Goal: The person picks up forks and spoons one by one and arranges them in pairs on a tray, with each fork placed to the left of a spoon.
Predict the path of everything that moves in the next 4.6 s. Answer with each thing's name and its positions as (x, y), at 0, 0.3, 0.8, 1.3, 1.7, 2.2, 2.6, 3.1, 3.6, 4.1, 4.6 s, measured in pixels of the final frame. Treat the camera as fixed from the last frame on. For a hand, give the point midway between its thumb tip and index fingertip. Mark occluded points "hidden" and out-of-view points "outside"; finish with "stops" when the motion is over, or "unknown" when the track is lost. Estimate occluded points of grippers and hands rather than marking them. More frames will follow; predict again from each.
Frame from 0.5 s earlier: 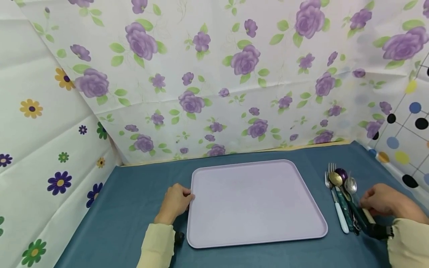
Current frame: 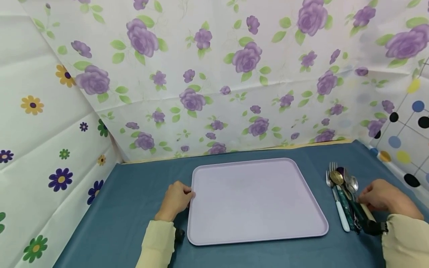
fork with cream handle: hidden hidden (352, 193) (344, 189) (336, 187) (333, 186) (327, 185) (322, 184) (316, 183) (310, 185) (304, 184)

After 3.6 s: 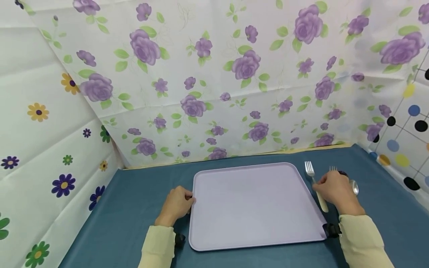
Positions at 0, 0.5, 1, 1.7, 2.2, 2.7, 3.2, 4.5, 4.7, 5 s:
fork with cream handle: (316, 187) (310, 188) (304, 188) (295, 189) (288, 189) (284, 189) (277, 189) (266, 190) (264, 190) (262, 189)
right hand: (312, 190) (305, 189) (299, 190) (290, 190) (283, 190) (278, 189) (272, 189) (262, 189) (261, 189) (258, 189)

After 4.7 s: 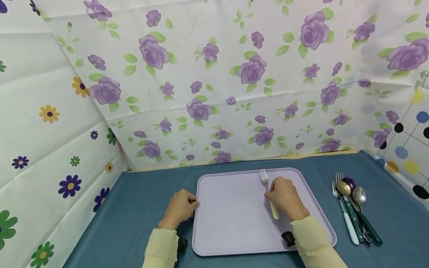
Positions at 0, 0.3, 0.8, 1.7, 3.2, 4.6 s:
fork with cream handle: (269, 194) (267, 194) (261, 194) (250, 195) (232, 196) (218, 199)
right hand: (266, 194) (263, 194) (258, 194) (247, 195) (230, 196) (216, 198)

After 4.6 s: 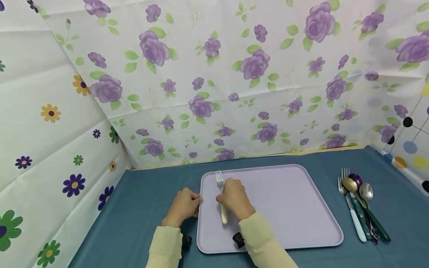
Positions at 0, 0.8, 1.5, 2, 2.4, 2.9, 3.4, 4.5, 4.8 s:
fork with cream handle: (222, 197) (215, 200) (212, 202) (212, 204) (211, 204) stops
right hand: (220, 196) (212, 198) (210, 201) (210, 201) (210, 202) (209, 205) (208, 206) stops

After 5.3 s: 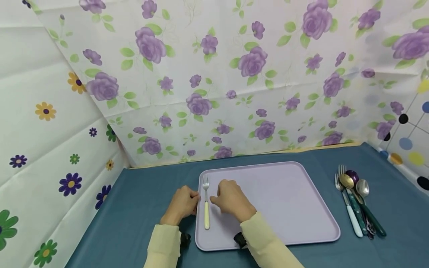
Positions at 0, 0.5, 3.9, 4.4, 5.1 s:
gold spoon with dark green handle: (360, 202) (360, 202) hidden (352, 194) (338, 192)
right hand: (213, 199) (244, 192) unknown

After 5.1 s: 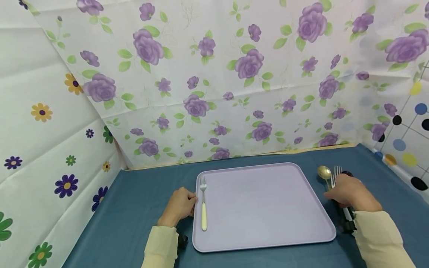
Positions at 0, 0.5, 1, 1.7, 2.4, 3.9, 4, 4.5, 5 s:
gold spoon with dark green handle: (333, 193) (319, 191) (307, 191) (285, 190) (269, 192) (252, 197) (251, 196) (243, 196) (239, 197)
right hand: (324, 194) (313, 191) (301, 192) (281, 193) (264, 192) (248, 196) (248, 196) (240, 197) (235, 197)

